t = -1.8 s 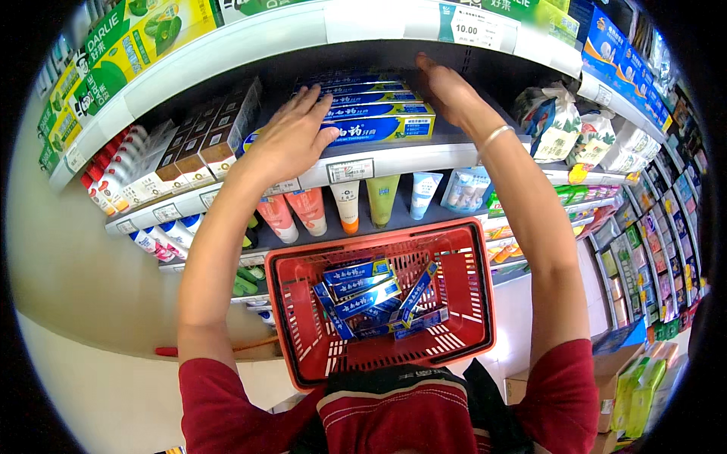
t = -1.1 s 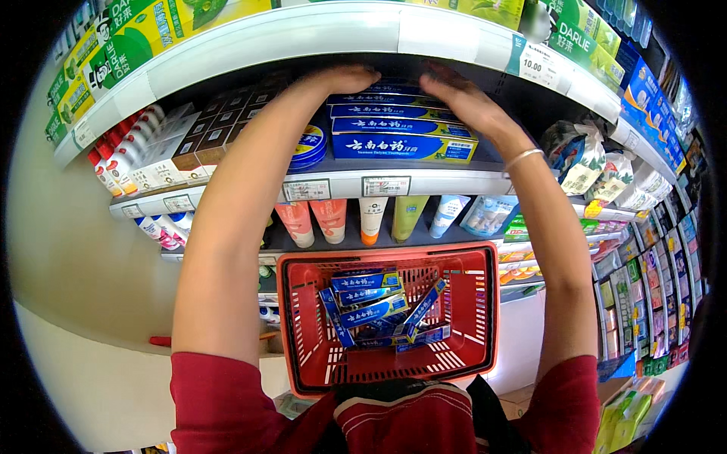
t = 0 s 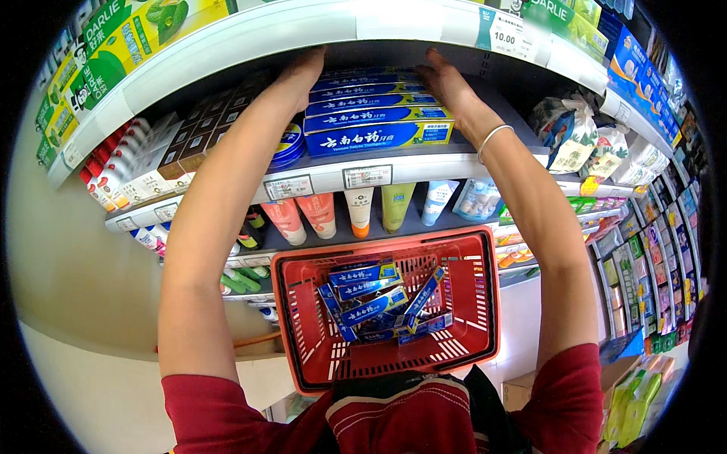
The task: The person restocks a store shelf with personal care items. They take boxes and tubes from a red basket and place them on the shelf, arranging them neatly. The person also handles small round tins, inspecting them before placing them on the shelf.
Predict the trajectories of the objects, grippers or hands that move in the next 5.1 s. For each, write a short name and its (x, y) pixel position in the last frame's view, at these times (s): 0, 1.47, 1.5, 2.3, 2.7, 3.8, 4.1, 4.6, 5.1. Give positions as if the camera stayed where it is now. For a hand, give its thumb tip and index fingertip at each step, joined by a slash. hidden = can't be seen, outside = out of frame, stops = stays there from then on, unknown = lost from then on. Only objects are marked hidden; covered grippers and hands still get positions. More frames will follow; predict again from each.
row of blue toothpaste boxes: (373, 109) (370, 97) (370, 96) (373, 103) (375, 109) (375, 109) (375, 109) (375, 109) (370, 87)
blue and green toothpaste box: (374, 306) (374, 306) (374, 306) (384, 300) (382, 303) (381, 136) (379, 135) (379, 130) (377, 121)
left hand: (324, 38)/(315, 55) (321, 44)/(310, 51) (322, 45)/(311, 51) (379, 319)/(364, 292) (375, 336)/(367, 310) (324, 135)/(332, 106) (315, 133)/(326, 111) (316, 133)/(326, 107) (316, 122)/(327, 98)
right hand: (431, 47)/(415, 68) (416, 47)/(404, 67) (415, 47)/(403, 68) (394, 290)/(395, 279) (389, 290)/(390, 274) (444, 135)/(442, 110) (442, 131)/(440, 108) (442, 130)/(440, 108) (435, 116)/(433, 96)

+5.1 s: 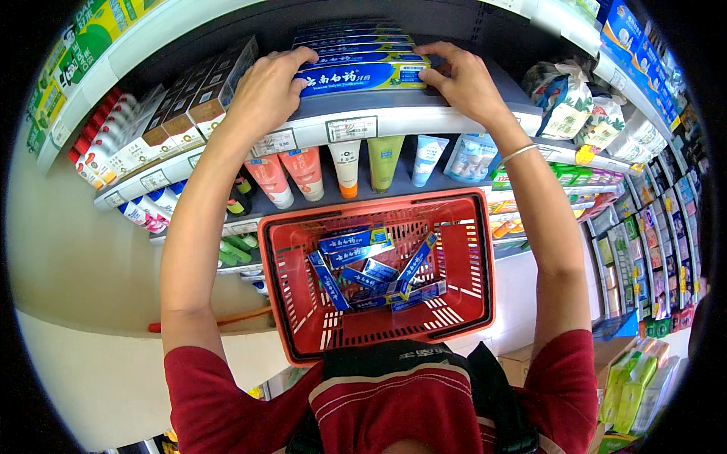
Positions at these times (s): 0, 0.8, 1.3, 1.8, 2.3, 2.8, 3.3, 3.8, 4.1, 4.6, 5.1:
row of blue toothpaste boxes: (354, 43) (359, 37) hidden hidden hidden (360, 33) (360, 33) (352, 49) (354, 53) (359, 56) (357, 60)
blue and green toothpaste box: (379, 300) (379, 300) (379, 300) (391, 286) (393, 245) (380, 57) (367, 86) (365, 92) stops
left hand: (300, 80)/(311, 57) (300, 69)/(312, 49) (387, 239)/(392, 219) (375, 311)/(380, 284) (354, 270)/(355, 241) (310, 79)/(311, 45) (305, 78)/(304, 60) (322, 7)/outside unknown
right hand: (423, 73)/(420, 54) (422, 63)/(418, 42) (392, 233)/(387, 213) (395, 281)/(403, 281) (438, 232)/(431, 226) (437, 76)/(443, 46) (425, 77)/(431, 53) (379, 14)/outside (368, 21)/(378, 1) (371, 18)/(373, 12) (363, 21)/(370, 17)

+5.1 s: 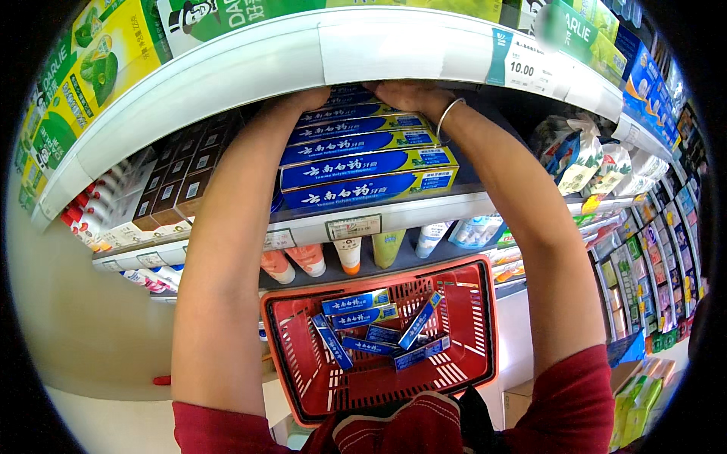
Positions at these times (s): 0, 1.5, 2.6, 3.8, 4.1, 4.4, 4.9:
blue and green toothpaste box: (420, 320) (420, 320) (413, 318) (524, 407) (522, 410) (523, 395) (503, 326)
left hand: (331, 71)/(324, 60) (292, 161)/(304, 131) (402, 337)/(403, 329) (488, 407)/(511, 387) (484, 411)/(508, 393) (487, 396)/(511, 375) (456, 331)/(467, 289)
right hand: (362, 80)/(369, 71) (463, 108)/(442, 102) (418, 336)/(423, 311) (550, 414)/(548, 405) (550, 417)/(548, 410) (551, 401)/(552, 392) (544, 345)/(546, 310)

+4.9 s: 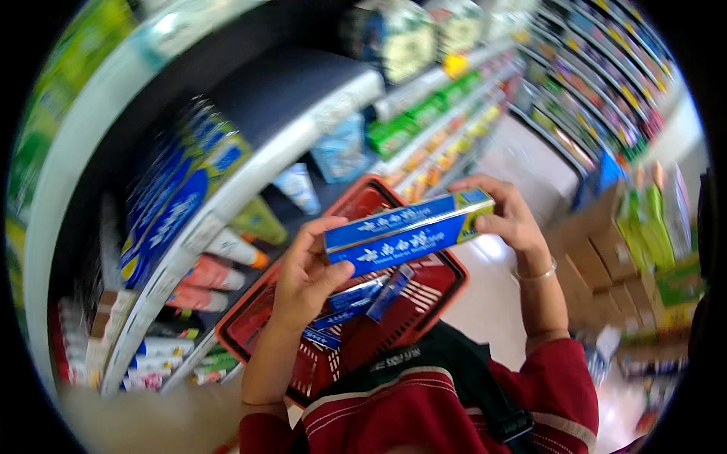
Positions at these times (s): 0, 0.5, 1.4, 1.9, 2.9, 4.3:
blue and green toothpaste box: (409, 233) (162, 144) hidden hidden hidden (159, 135)
blue and green toothpaste box: (302, 287) (302, 287) (302, 287) (302, 287) (332, 294) (180, 148)
left hand: (352, 266)/(341, 220) (126, 197)/(113, 169) (269, 314)/(259, 293) (317, 297)/(306, 279) (329, 310)/(316, 297) (97, 169)/(109, 154)
right hand: (471, 226)/(455, 189) (222, 106)/(216, 78) (296, 257)/(283, 250) (371, 276)/(370, 271) (357, 284)/(343, 265) (204, 59)/(205, 73)

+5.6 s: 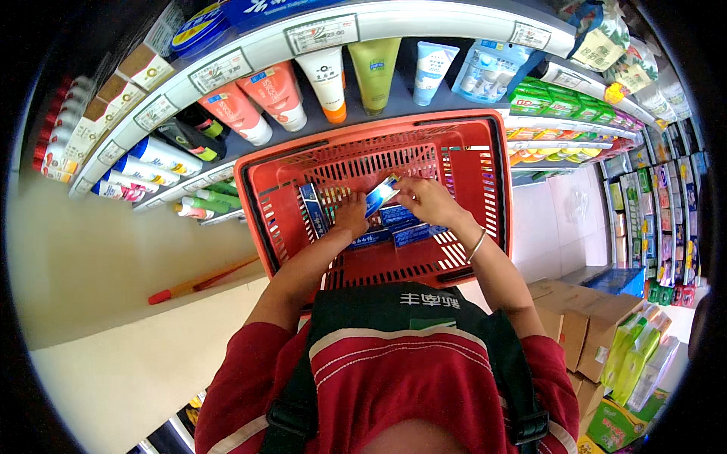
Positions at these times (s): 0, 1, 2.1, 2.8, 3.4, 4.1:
blue and green toothpaste box: (379, 196) (364, 10) outside outside stops
blue toothpaste box: (314, 211) (314, 211) (314, 211) (314, 211) (314, 216) (348, 201)
left hand: (366, 223)/(359, 196) (264, 68)/(241, 4) outside (131, 25)/outside (334, 198)/(327, 168) (346, 199)/(347, 184)
right hand: (401, 198)/(400, 188) (487, 7)/outside unknown

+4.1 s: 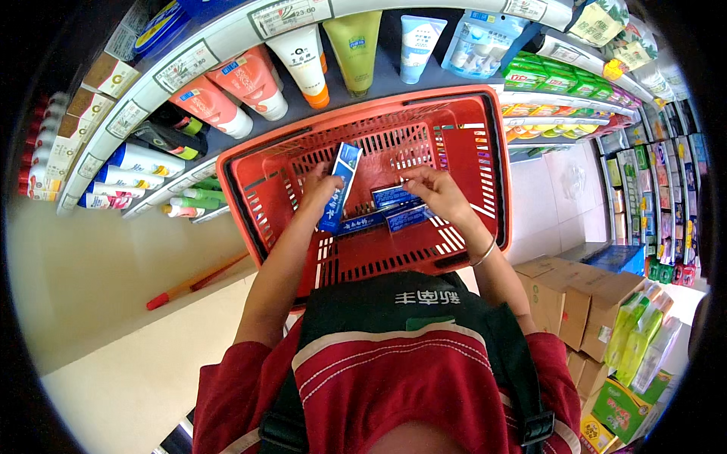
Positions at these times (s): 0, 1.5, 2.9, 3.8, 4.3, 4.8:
blue toothpaste box: (340, 187) (398, 189) outside hidden hidden hidden
blue toothpaste box: (398, 194) (398, 194) (398, 194) (392, 199) (415, 172) (435, 143)
left hand: (337, 186)/(337, 170) (411, 183)/(392, 120) outside (381, 195)/(378, 189) (382, 165)/(387, 167) (384, 161)/(385, 132)
right hand: (406, 186)/(403, 179) (431, 180)/(419, 144) outside (409, 206)/(409, 187) (429, 179)/(430, 148) (486, 159)/(479, 123)

